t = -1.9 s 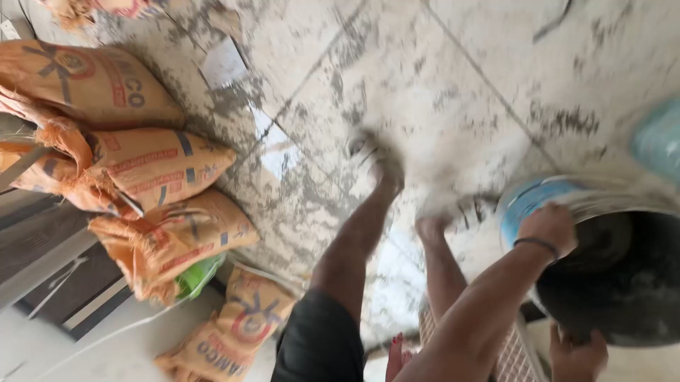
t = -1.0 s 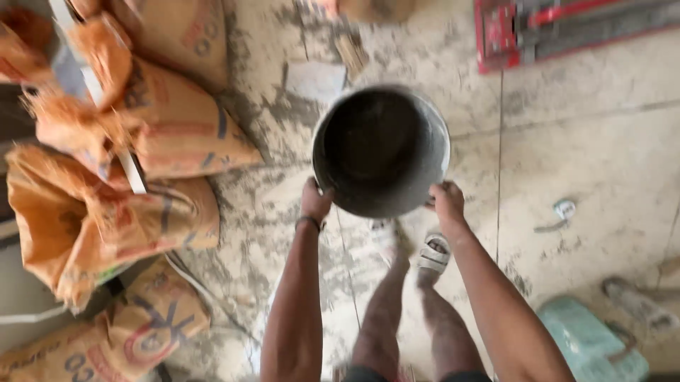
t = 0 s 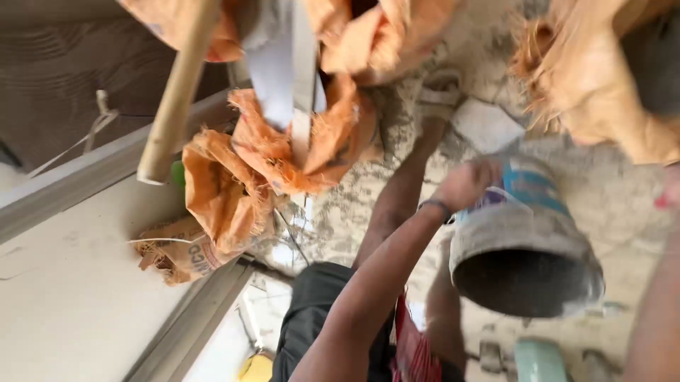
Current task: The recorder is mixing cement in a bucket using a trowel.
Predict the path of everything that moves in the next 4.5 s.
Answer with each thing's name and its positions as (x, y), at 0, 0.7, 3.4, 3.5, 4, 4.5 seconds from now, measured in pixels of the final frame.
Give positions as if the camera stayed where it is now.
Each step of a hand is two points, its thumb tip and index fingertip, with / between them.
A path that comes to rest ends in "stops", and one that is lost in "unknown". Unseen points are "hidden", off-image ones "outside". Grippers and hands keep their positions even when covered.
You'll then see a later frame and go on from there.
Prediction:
white and blue bucket: (523, 239) (509, 245) stops
open orange cement sack with rolled rim: (606, 74) (653, 80) (588, 38) (565, 39) (580, 46) (572, 70)
left hand: (489, 172)/(489, 174) (457, 24)/(449, 33) outside outside outside outside
right hand: (655, 201)/(651, 191) (677, 166)/(655, 172) (632, 114)/(625, 109) (576, 123)/(566, 129) (554, 79)/(542, 76) (493, 114)/(504, 119)

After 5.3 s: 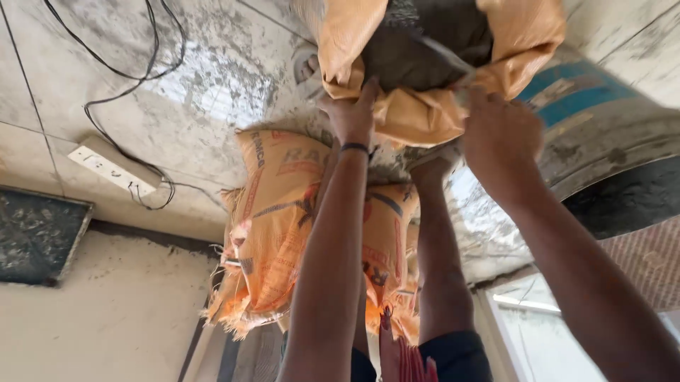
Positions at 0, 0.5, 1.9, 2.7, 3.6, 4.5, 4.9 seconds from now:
open orange cement sack with rolled rim: (436, 58) (433, 39) (432, 38) (432, 38) (432, 38) (440, 48) (439, 49)
wooden-handled trowel: (441, 51) (412, 39) outside outside outside (459, 12) (443, 38)
left hand: (374, 80)/(334, 88) (371, 98)/(366, 97) (323, 264)/(304, 243) (356, 260)/(346, 246) (332, 177)/(343, 152) (362, 121)/(359, 114) (359, 121)/(355, 118)
right hand: (465, 124)/(480, 99) (419, 72)/(443, 77) (539, 246)/(515, 231) (567, 192)/(539, 205) (622, 285)/(631, 262) (439, 54)/(462, 68) (407, 86)/(423, 94)

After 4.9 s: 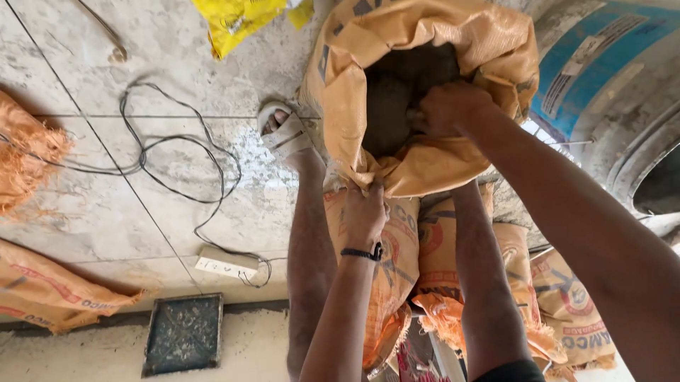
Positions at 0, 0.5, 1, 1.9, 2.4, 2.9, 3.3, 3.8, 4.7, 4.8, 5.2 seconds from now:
open orange cement sack with rolled rim: (420, 93) (422, 91) (443, 87) stops
wooden-handled trowel: (402, 115) (391, 132) (422, 134) (652, 164) (631, 152) (652, 141) (647, 126) outside (419, 92) (412, 102) (400, 95)
left hand: (379, 177)/(376, 173) (378, 179)/(375, 175) (346, 258)/(341, 240) (264, 260)/(264, 269) unknown
right hand: (411, 126)/(431, 123) (413, 140)/(437, 132) (457, 147)/(467, 131) (647, 203)/(623, 217) (634, 187)/(613, 207) (652, 180)/(632, 202) (641, 176)/(623, 199) outside (413, 96)/(439, 91) (410, 102)/(435, 103) (400, 99)/(423, 105)

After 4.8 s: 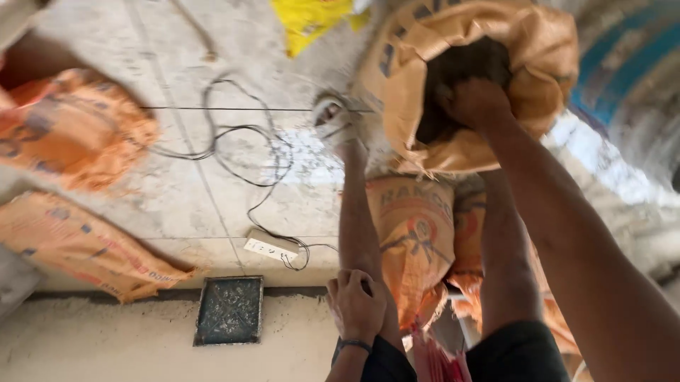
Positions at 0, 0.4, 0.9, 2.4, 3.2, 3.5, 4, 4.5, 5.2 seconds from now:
white and blue bucket: (632, 90) (632, 90) (632, 90) (632, 90) (632, 90) (632, 90) (632, 90) (632, 90) (640, 111)
wooden-handled trowel: (441, 95) (431, 89) (412, 101) (621, 165) outside outside outside outside hidden
left hand: (373, 282)/(370, 283) (368, 276)/(364, 274) (363, 268)/(358, 269) (370, 257)/(360, 259) (374, 260)/(366, 262) (378, 265)/(372, 268) (383, 268)/(376, 269) (430, 237)/(416, 233) outside
right hand: (440, 95)/(462, 96) (431, 93)/(451, 99) (430, 123)/(441, 123) (626, 203)/(610, 203) (673, 180)/(658, 199) (672, 185)/(664, 206) outside outside outside

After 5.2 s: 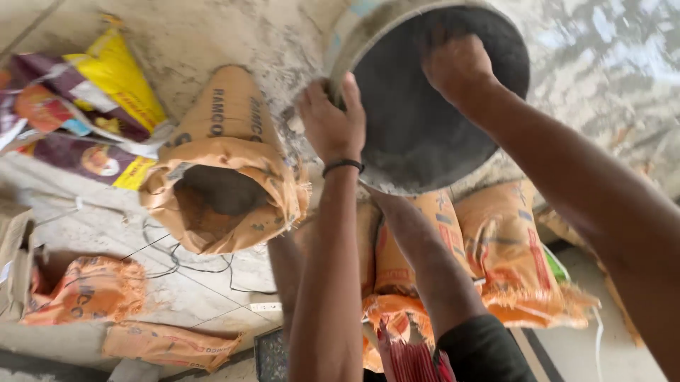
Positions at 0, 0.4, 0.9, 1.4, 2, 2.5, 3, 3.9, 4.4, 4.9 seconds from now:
left hand: (349, 73)/(329, 82) (350, 74)/(330, 85) (361, 80)/(337, 92) (362, 82)/(340, 90) (361, 84)/(339, 95) (358, 80)/(335, 89) (361, 79)/(336, 88) (362, 79)/(338, 89) (363, 70)/(340, 83) (360, 70)/(337, 82)
right hand: (443, 63)/(435, 42) (440, 74)/(442, 75) (410, 112)/(413, 116) (388, 121)/(384, 116) (427, 64)/(430, 64) (403, 127)/(407, 129) (394, 97)/(399, 95) (400, 94)/(412, 97) (408, 124)/(419, 129) (447, 61)/(449, 49)

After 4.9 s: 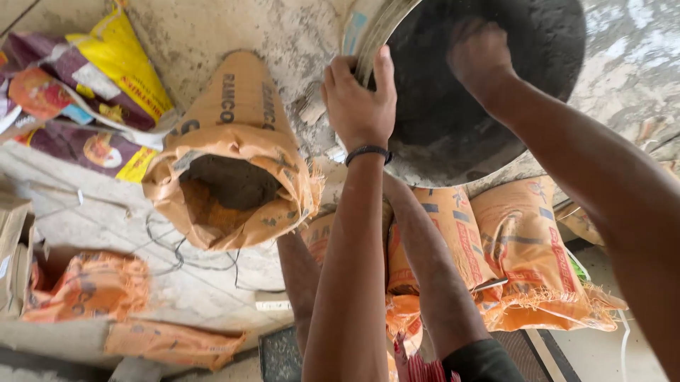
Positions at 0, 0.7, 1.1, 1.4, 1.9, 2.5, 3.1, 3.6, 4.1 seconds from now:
white and blue bucket: (463, 83) (464, 84) (470, 76) (472, 66) (478, 85) (466, 74) (447, 69) (453, 71) (457, 55)
wooden-handled trowel: hidden hidden (416, 91) (424, 78) hidden hidden hidden hidden hidden
left hand: (386, 50)/(359, 65) (392, 50)/(364, 64) (397, 49)/(368, 63) (389, 46)/(365, 62) (389, 55)/(363, 71) (390, 51)/(360, 66) (395, 40)/(362, 52) (391, 49)/(364, 66) (388, 50)/(363, 69)
right hand: (471, 48)/(473, 35) (457, 93)/(459, 98) (433, 99)/(433, 94) (444, 96)/(447, 92) (437, 41)/(447, 43) (389, 100)/(394, 89) (454, 116)/(459, 114) (453, 38)/(453, 30) (453, 55)/(457, 55)

